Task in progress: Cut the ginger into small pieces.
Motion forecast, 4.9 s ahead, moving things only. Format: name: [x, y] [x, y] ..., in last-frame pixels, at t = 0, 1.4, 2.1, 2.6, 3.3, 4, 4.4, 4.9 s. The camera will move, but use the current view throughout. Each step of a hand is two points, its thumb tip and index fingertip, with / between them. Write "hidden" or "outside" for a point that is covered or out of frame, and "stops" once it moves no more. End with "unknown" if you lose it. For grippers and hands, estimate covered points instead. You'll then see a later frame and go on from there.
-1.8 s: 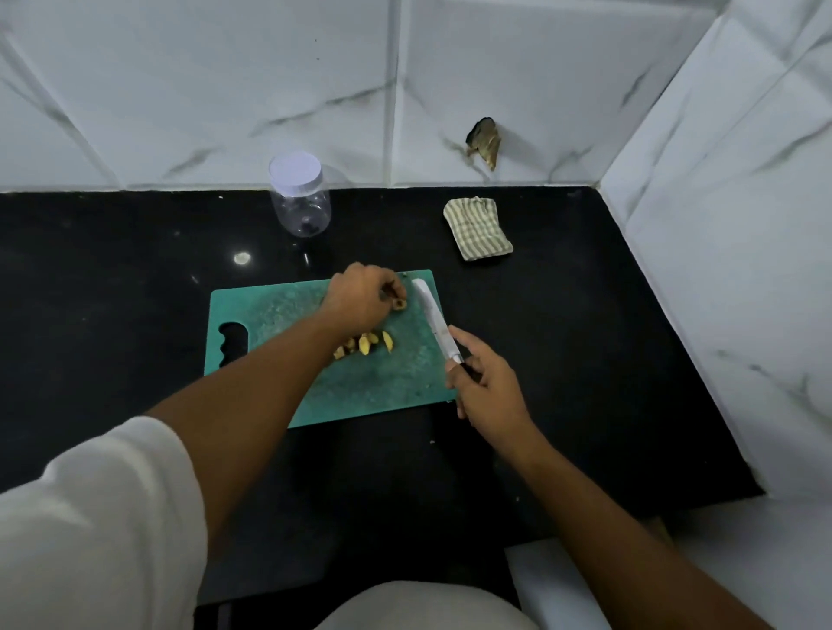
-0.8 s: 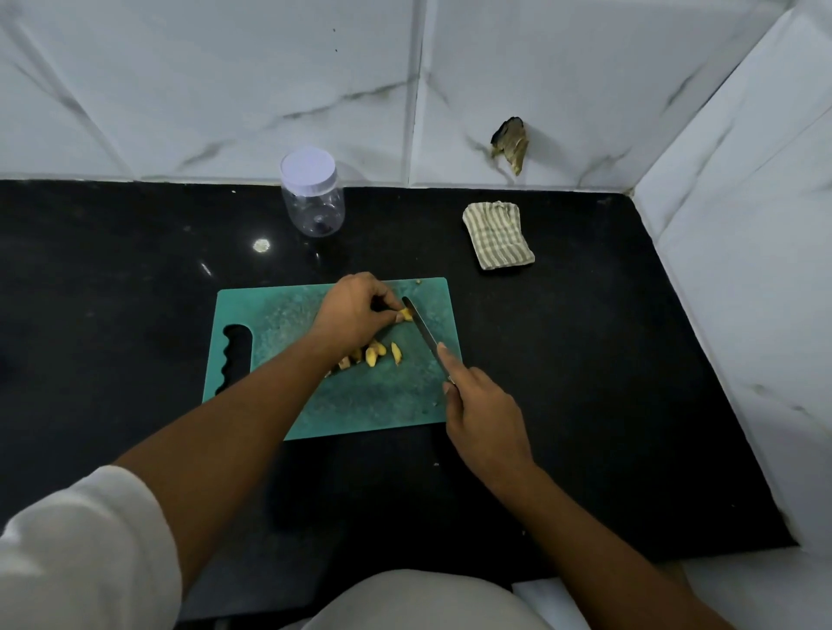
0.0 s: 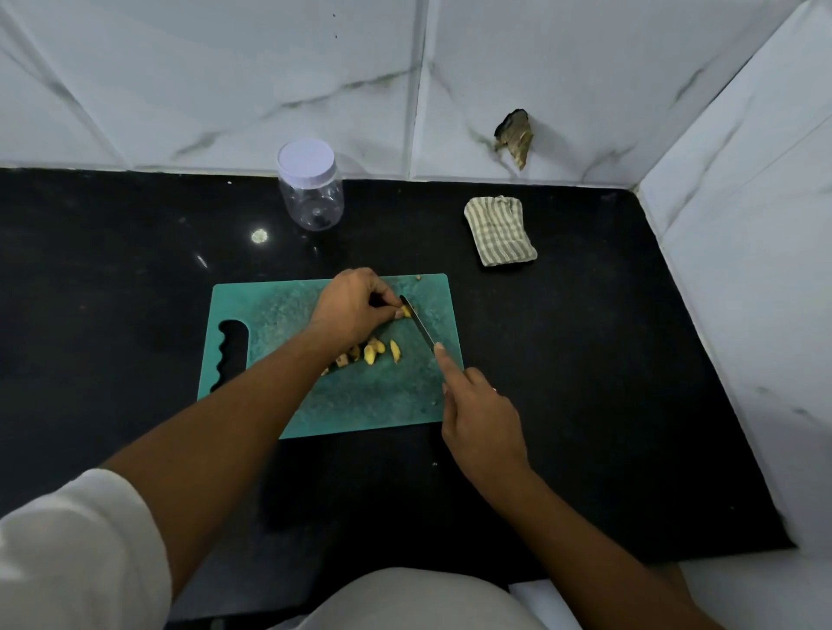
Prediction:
kitchen knife with black handle: [428, 338] [434, 328] [422, 358] [408, 372] [413, 387] [421, 352] [413, 351] [414, 351]
small ginger nub: [354, 352] [354, 352] [354, 352] [354, 352] [361, 340] [392, 329] stops
oval yellow ginger piece: [369, 355] [369, 355] [369, 355] [376, 343] [376, 372] stops
left hand: [400, 314]/[400, 310] [387, 307]/[386, 307] [335, 327]/[341, 322] [367, 349]/[329, 344] [357, 335]/[349, 338] [389, 329]/[387, 320] [387, 328]/[384, 325] [387, 330]/[383, 328]
right hand: [449, 388]/[445, 337] [450, 363]/[446, 320] [442, 400]/[436, 353] [429, 415]/[420, 369] [447, 429]/[429, 384] [441, 392]/[435, 346] [435, 393]/[427, 347] [439, 399]/[430, 351]

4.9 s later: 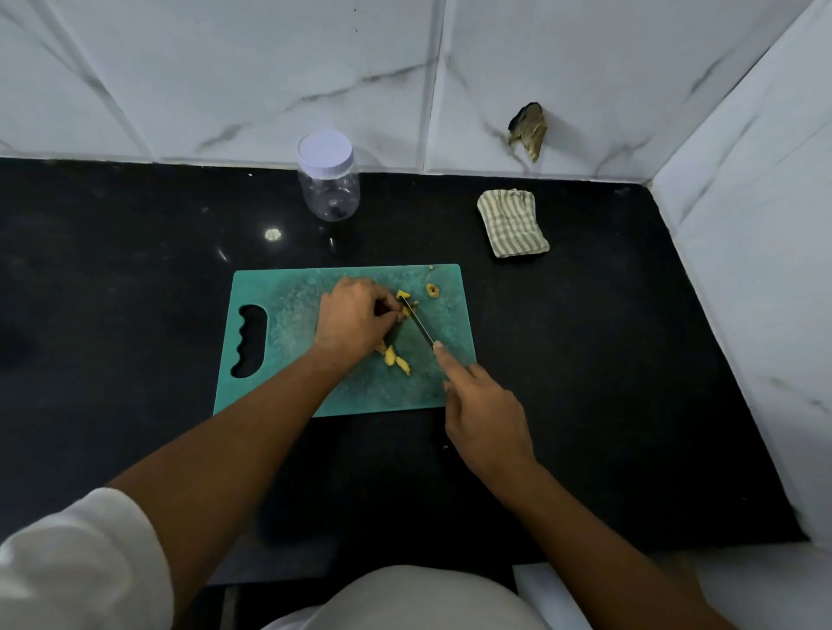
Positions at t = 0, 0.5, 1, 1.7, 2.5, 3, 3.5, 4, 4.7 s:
kitchen knife with black handle: [426, 336] [426, 335] [437, 336] [470, 338] [451, 350] [448, 316] [460, 311] [458, 322] [444, 374]
small ginger chunk: [403, 295] [403, 295] [403, 295] [403, 295] [409, 307] [386, 306] stops
left hand: [401, 317]/[397, 315] [400, 316]/[397, 314] [401, 316]/[399, 315] [405, 298]/[419, 280] [405, 305]/[408, 301] [380, 305]/[381, 302] [384, 312]/[387, 304] [382, 341]/[398, 318] [390, 353]/[396, 322]
right hand: [450, 383]/[443, 336] [454, 385]/[441, 333] [461, 383]/[451, 337] [478, 371]/[479, 331] [481, 392]/[468, 353] [476, 358]/[464, 321] [477, 347]/[473, 307] [471, 358]/[471, 317] [443, 412]/[452, 375]

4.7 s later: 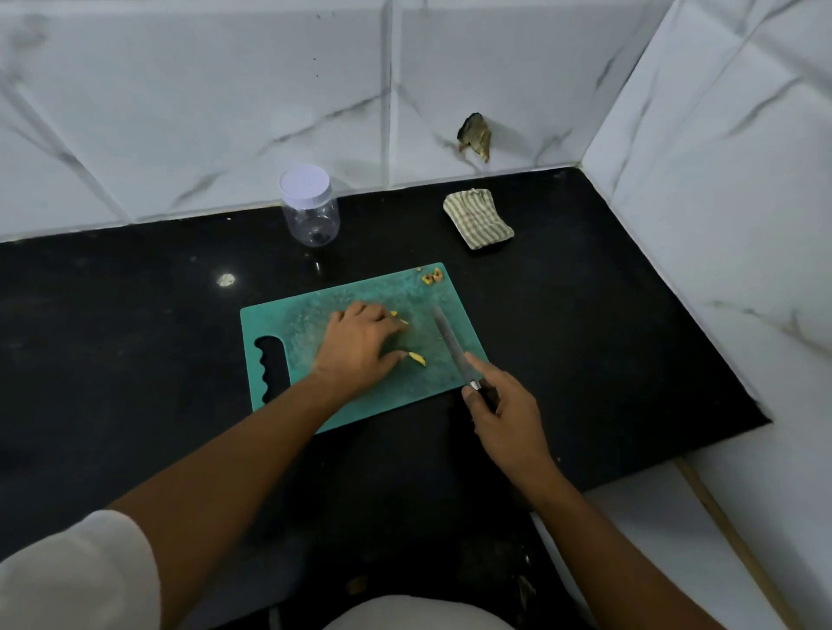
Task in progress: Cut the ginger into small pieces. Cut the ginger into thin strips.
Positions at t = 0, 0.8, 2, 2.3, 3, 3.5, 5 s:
kitchen knife with black handle: [459, 355] [467, 357] [435, 312] [433, 305] [472, 297] [468, 300] [515, 323]
long thin ginger slice: [416, 359] [434, 350] [428, 345] stops
brown ginger trimmings: [432, 278] [432, 278] [432, 278] [432, 278] [433, 278] [430, 284] [498, 332]
left hand: [405, 349]/[403, 322] [427, 343]/[424, 344] [441, 315]/[433, 331] [428, 307]/[423, 320] [427, 282]/[423, 269] [423, 291]/[426, 278] [440, 295]/[434, 283]
right hand: [466, 388]/[466, 354] [473, 393]/[476, 360] [443, 343]/[448, 330] [448, 329]/[449, 322] [485, 314]/[476, 302] [485, 315]/[474, 302] [532, 345]/[525, 326]

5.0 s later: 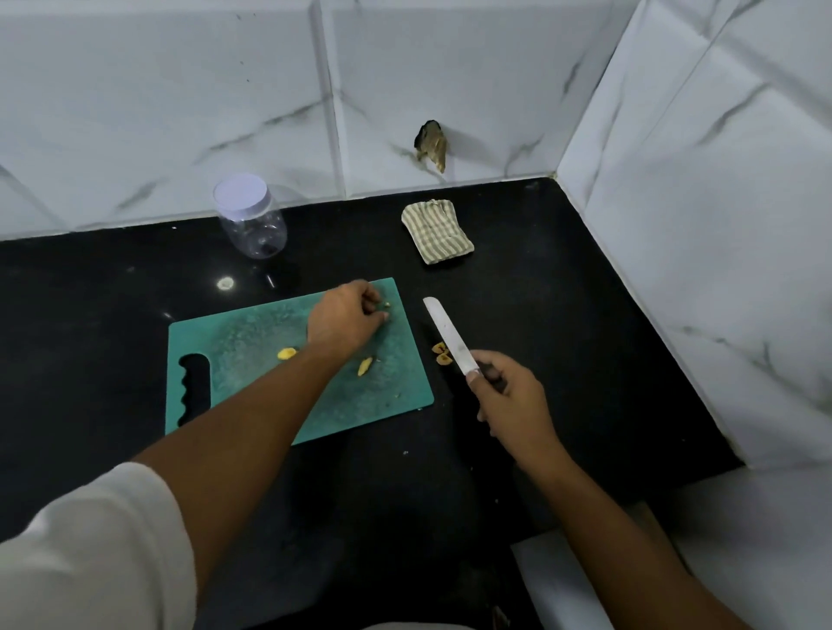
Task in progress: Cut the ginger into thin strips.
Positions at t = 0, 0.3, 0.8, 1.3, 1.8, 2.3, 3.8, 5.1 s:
kitchen knife with black handle: [456, 347] [470, 356] [484, 358] [425, 370] [402, 389] [400, 399] [399, 395] [385, 396]
left hand: [385, 313]/[378, 300] [386, 304]/[383, 302] [437, 345]/[436, 346] [346, 350]/[349, 347] [359, 365]/[352, 367] [350, 372]/[351, 372] [370, 375]/[362, 363] [359, 398]/[363, 372]
right hand: [473, 372]/[467, 350] [489, 385]/[483, 362] [501, 388]/[498, 365] [442, 402]/[437, 383] [416, 422]/[409, 404] [409, 435]/[404, 416] [417, 436]/[412, 396] [400, 441]/[400, 398]

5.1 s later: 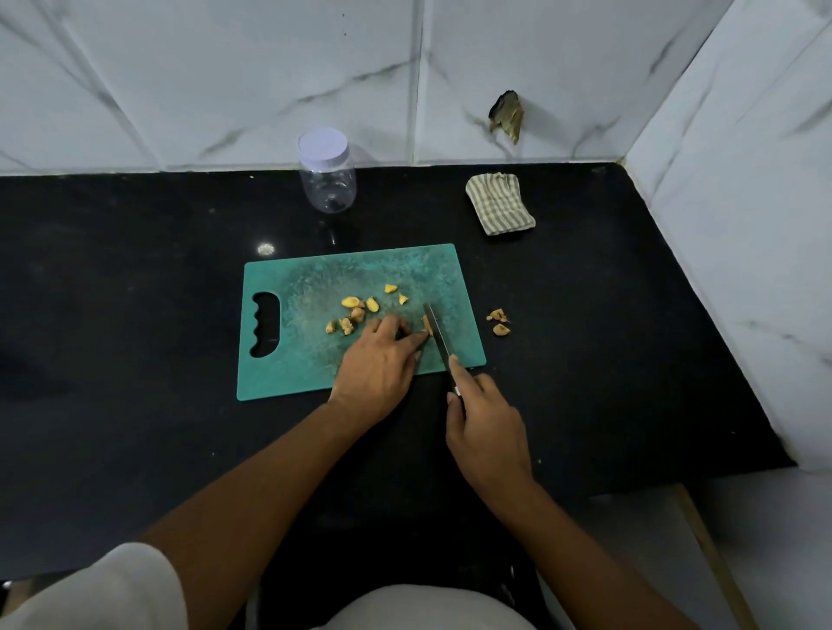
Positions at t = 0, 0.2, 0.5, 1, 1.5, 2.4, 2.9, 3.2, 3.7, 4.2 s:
kitchen knife with black handle: [443, 349] [443, 350] [442, 348] [436, 348] [442, 340] [441, 337] [466, 329] [467, 339] [439, 354] [454, 314]
long thin ginger slice: [426, 326] [426, 325] [426, 325] [426, 325] [427, 325] [426, 324] [427, 318] [423, 321] [419, 320] [438, 299]
left hand: [416, 350]/[421, 327] [416, 350]/[421, 328] [417, 350]/[420, 328] [418, 348]/[417, 332] [421, 348]/[419, 323] [419, 349]/[417, 324] [423, 346]/[426, 315] [421, 347]/[417, 320] [408, 353]/[396, 318] [395, 300]/[392, 287]
right hand: [454, 392]/[457, 354] [452, 392]/[455, 353] [454, 394]/[454, 354] [457, 404]/[447, 352] [457, 391]/[456, 341] [459, 388]/[453, 337] [478, 358]/[474, 321] [482, 378]/[476, 338] [473, 394]/[457, 357] [482, 351]/[469, 316]

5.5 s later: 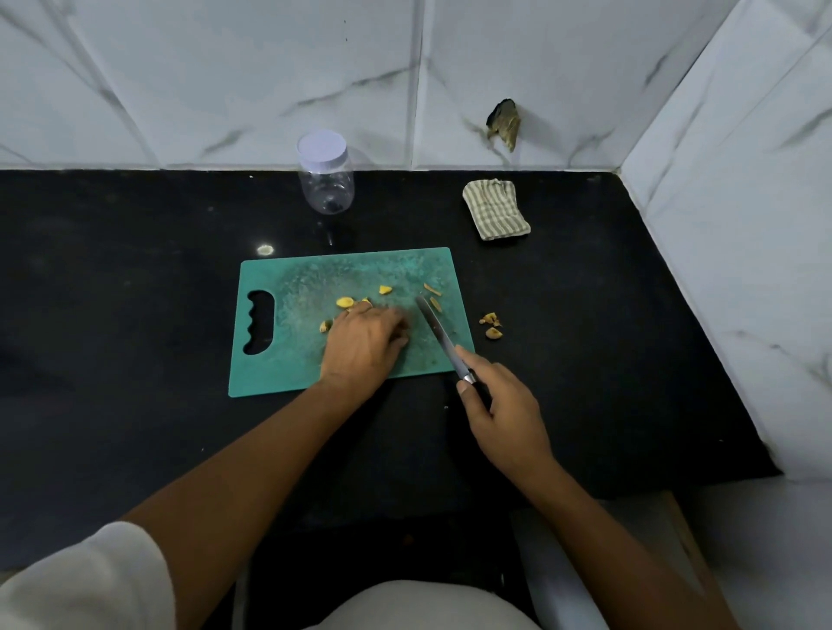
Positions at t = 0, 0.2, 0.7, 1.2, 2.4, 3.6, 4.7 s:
kitchen knife with black handle: [447, 343] [443, 350] [437, 358] [433, 359] [445, 343] [468, 324] [430, 354]
left hand: [403, 335]/[400, 326] [405, 336]/[401, 328] [405, 332]/[401, 331] [402, 331]/[401, 331] [404, 329]/[403, 325] [411, 314]/[405, 314] [403, 334]/[402, 331]
right hand: [465, 382]/[459, 345] [463, 387]/[457, 351] [458, 397]/[449, 359] [454, 401]/[446, 362] [469, 386]/[461, 346] [489, 360]/[482, 324] [452, 398]/[445, 360]

